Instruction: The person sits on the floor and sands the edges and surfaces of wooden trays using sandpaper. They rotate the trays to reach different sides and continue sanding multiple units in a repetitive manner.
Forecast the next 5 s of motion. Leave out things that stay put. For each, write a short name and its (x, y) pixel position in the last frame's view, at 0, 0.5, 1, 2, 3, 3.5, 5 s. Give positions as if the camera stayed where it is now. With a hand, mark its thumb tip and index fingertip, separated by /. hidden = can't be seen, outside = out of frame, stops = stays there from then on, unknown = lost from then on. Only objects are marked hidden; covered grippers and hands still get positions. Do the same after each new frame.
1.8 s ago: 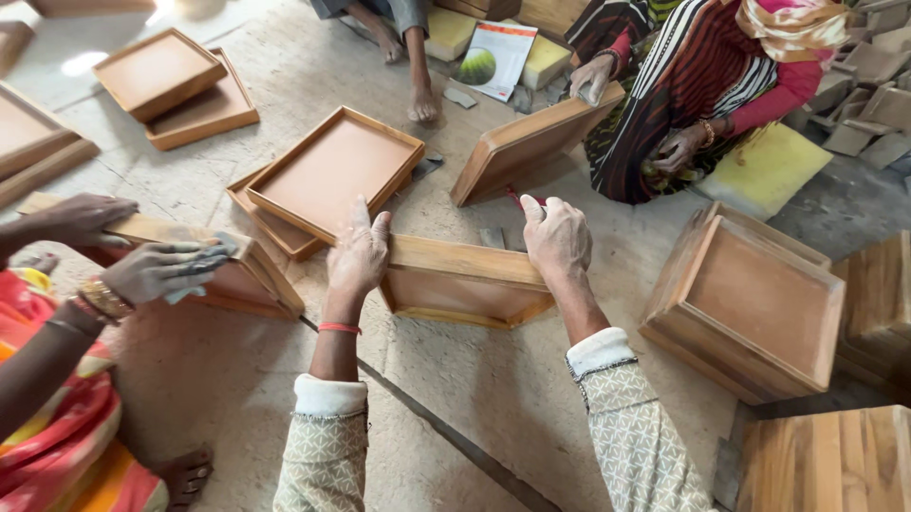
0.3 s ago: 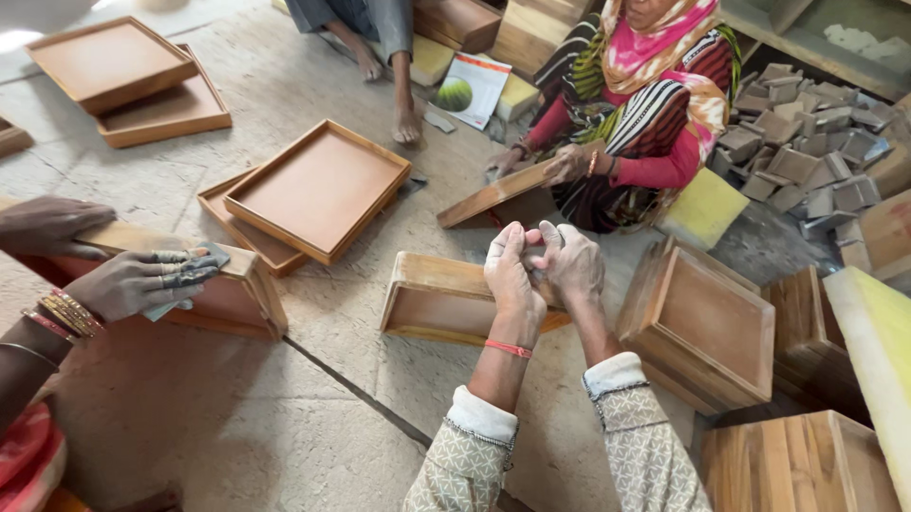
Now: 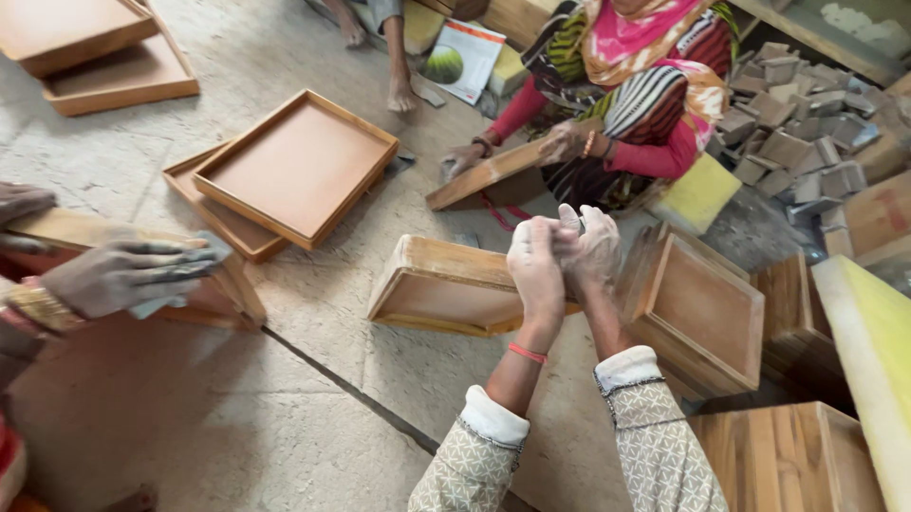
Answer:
wooden tray: (453, 284) (457, 292) (487, 292) (416, 270) (442, 303) (433, 315) (462, 317)
grey sandpaper block: hidden hidden hidden (469, 276) (462, 350) (467, 264) (485, 256)
left hand: (539, 217)/(556, 224) (596, 267)/(561, 246) (440, 227)/(432, 206) (422, 245)/(376, 240) (434, 253)/(437, 263) (426, 262)/(427, 268) (453, 272)/(454, 261)
right hand: (561, 206)/(576, 226) (582, 222)/(596, 228) (536, 214)/(551, 215) (492, 257)/(470, 250) (466, 390)/(464, 353) (474, 265)/(467, 222) (491, 296)/(490, 254)

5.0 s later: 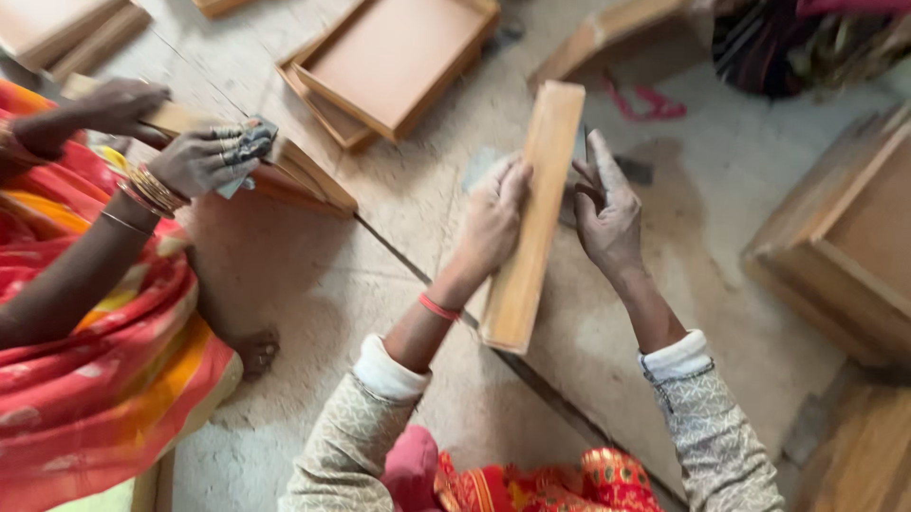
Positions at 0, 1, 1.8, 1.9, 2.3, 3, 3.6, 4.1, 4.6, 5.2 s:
wooden tray: (535, 220) (476, 233) (514, 215) (517, 215) (523, 214) (523, 214) (529, 211) (530, 222) (527, 222) (522, 223)
grey sandpaper block: (582, 149) hidden (582, 327) (587, 317) (556, 221) (526, 228) (516, 299) (539, 219) (521, 273) (553, 141)
left hand: (525, 166)/(535, 154) (451, 190)/(466, 180) (507, 154)/(513, 154) (511, 153)/(514, 149) (517, 154)/(521, 151) (515, 157)/(527, 154) (512, 160)/(534, 155) (514, 165)/(536, 156) (510, 169)/(530, 158) (504, 171)/(524, 163)
right hand: (585, 200)/(589, 147) (541, 288)/(536, 248) (579, 318)/(576, 286) (606, 311)/(571, 280) (579, 260)/(565, 217) (550, 269)/(520, 230) (548, 306)/(517, 277) (559, 249)/(541, 223) (577, 250)/(548, 217) (567, 175)/(552, 135)

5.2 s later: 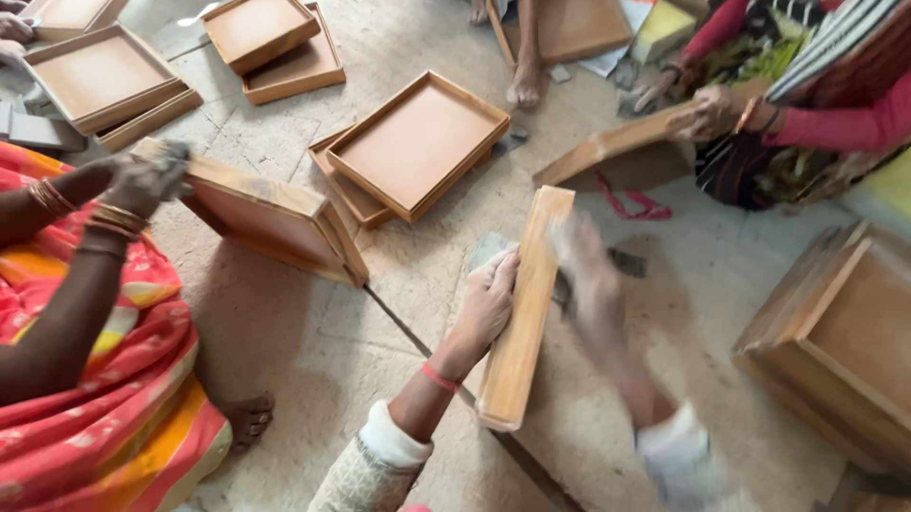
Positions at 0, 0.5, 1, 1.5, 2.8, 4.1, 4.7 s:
wooden tray: (527, 306) (479, 369) (526, 388) (518, 386) (437, 360) (575, 324) (551, 313)
grey sandpaper block: (558, 235) (528, 240) (544, 348) (624, 313) hidden (610, 433) (567, 399)
left hand: (513, 257)/(530, 252) (471, 342)/(456, 297) (505, 415)/(479, 348) (452, 429)/(439, 377) (406, 369)/(371, 336) (575, 296)/(596, 228) (549, 269)/(568, 219)
right hand: (570, 265)/(558, 230) (546, 286)/(535, 228) (556, 398)/(582, 344) (621, 350)/(625, 294) (537, 196)/(526, 169) (616, 423)/(607, 407) (589, 406)/(577, 394)

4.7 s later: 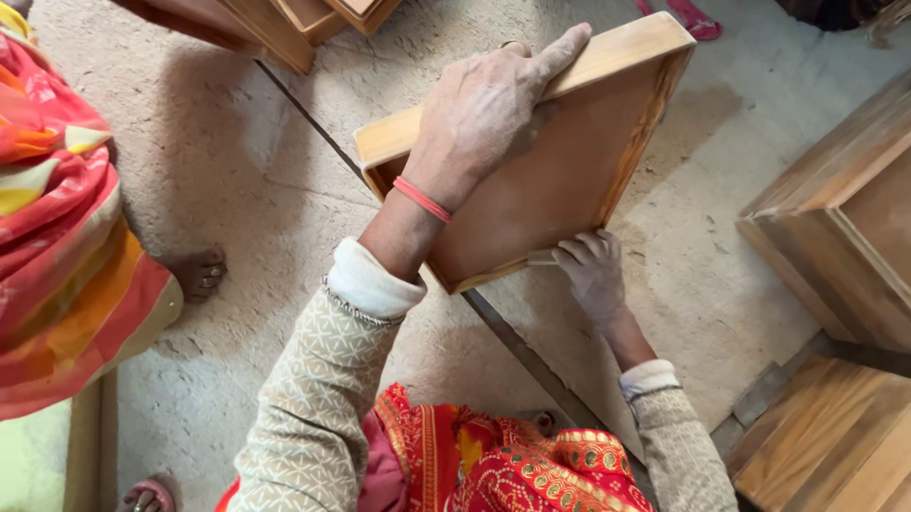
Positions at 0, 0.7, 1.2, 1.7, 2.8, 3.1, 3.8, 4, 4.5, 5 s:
wooden tray: (534, 164) (536, 155) (547, 158) (538, 161) (546, 162) (552, 161) (569, 157) (568, 157) (577, 153) (577, 154)
grey sandpaper block: (548, 256) (500, 286) (483, 285) (474, 289) (538, 258) (521, 268) (519, 271) stops
left hand: (539, 102)/(575, 20) (526, 91)/(570, 18) (534, 90)/(579, 20) (526, 93)/(577, 22) (534, 91)/(586, 24) (542, 87)/(588, 19) (560, 80)/(597, 22) (567, 84)/(600, 19) (569, 84)/(604, 24) (572, 79)/(609, 20)
right hand: (571, 264)/(560, 251) (523, 295)/(522, 282) (503, 295)/(492, 276) (495, 286)/(490, 269) (554, 261)/(550, 250) (543, 271)/(538, 247) (466, 302)/(456, 275) (497, 283)/(491, 258) (477, 300)/(474, 284) (487, 295)/(486, 279)

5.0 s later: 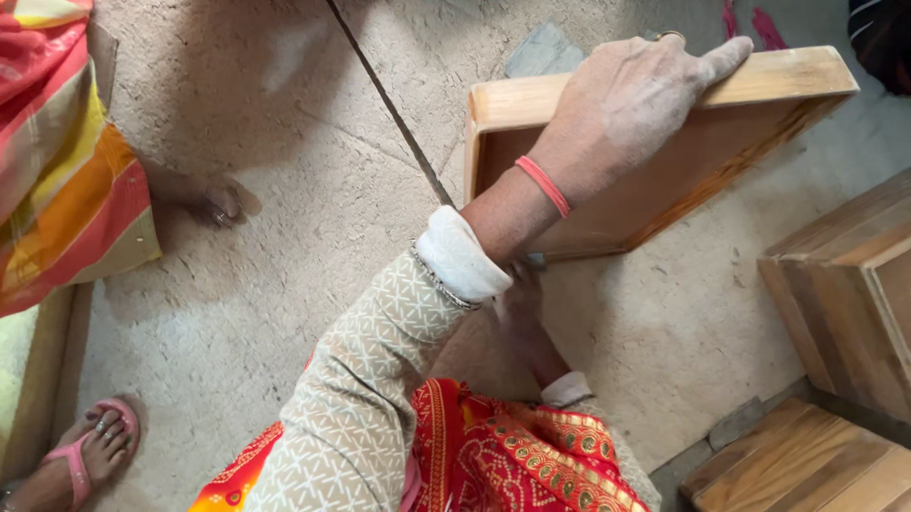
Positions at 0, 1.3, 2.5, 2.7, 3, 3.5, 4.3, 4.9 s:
wooden tray: (655, 159) (647, 166) (508, 176) (519, 178) (543, 190) (556, 203) (580, 209) (583, 198)
grey sandpaper block: (531, 260) (549, 258) (549, 290) (577, 304) (567, 307) (568, 312) (612, 257) (575, 309)
left hand: (676, 78)/(738, 24) (656, 88)/(724, 33) (456, 100)/(445, 50) (478, 123)/(465, 61) (515, 151)/(506, 74) (541, 186)/(524, 100) (578, 197)/(555, 112) (588, 183)/(559, 97)
right hand: (498, 277)/(502, 261) (567, 264)/(572, 241) (553, 281)/(569, 283) (577, 291)/(573, 295) (569, 297)/(573, 308) (565, 309)/(573, 316) (609, 263)/(616, 257) (565, 315)/(571, 317)

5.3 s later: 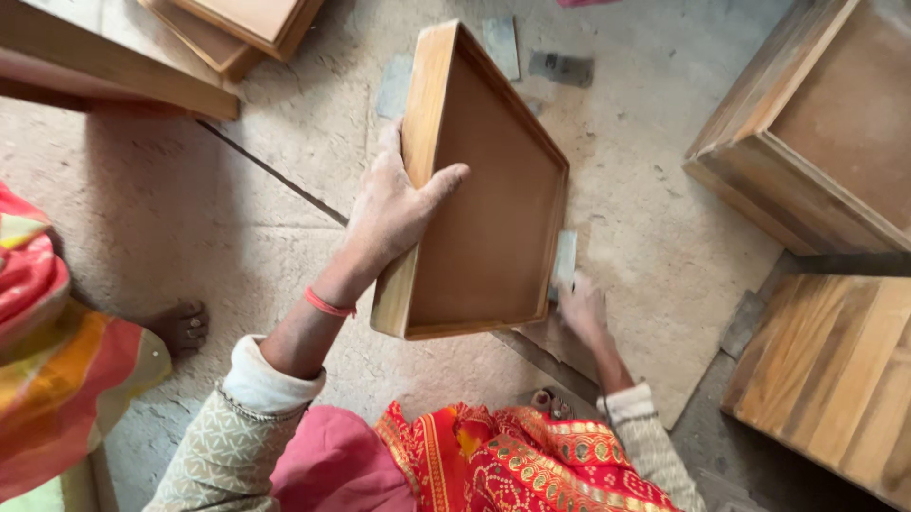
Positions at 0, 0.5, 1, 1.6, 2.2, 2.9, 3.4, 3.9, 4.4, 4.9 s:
wooden tray: (473, 192) (486, 188) (490, 192) (490, 193) (493, 201) stops
grey sandpaper block: (564, 265) (561, 275) (556, 270) (555, 282) (554, 287) (565, 235) (569, 235) hidden hidden hidden
left hand: (464, 170)/(409, 107) (494, 160)/(444, 104) (497, 154)/(441, 94) (500, 170)/(445, 95) (505, 187)/(450, 113) (497, 186)/(442, 118) (492, 197)/(437, 125) (512, 193)/(449, 116) stops
right hand: (557, 271)/(556, 282) (547, 288)/(557, 287) (544, 281)/(551, 278) (548, 287)/(553, 283) (547, 304)/(552, 301) (568, 185)/(574, 194) (572, 186)/(577, 194) (577, 191)/(577, 194) (573, 182)/(574, 185) (576, 186)/(577, 182)

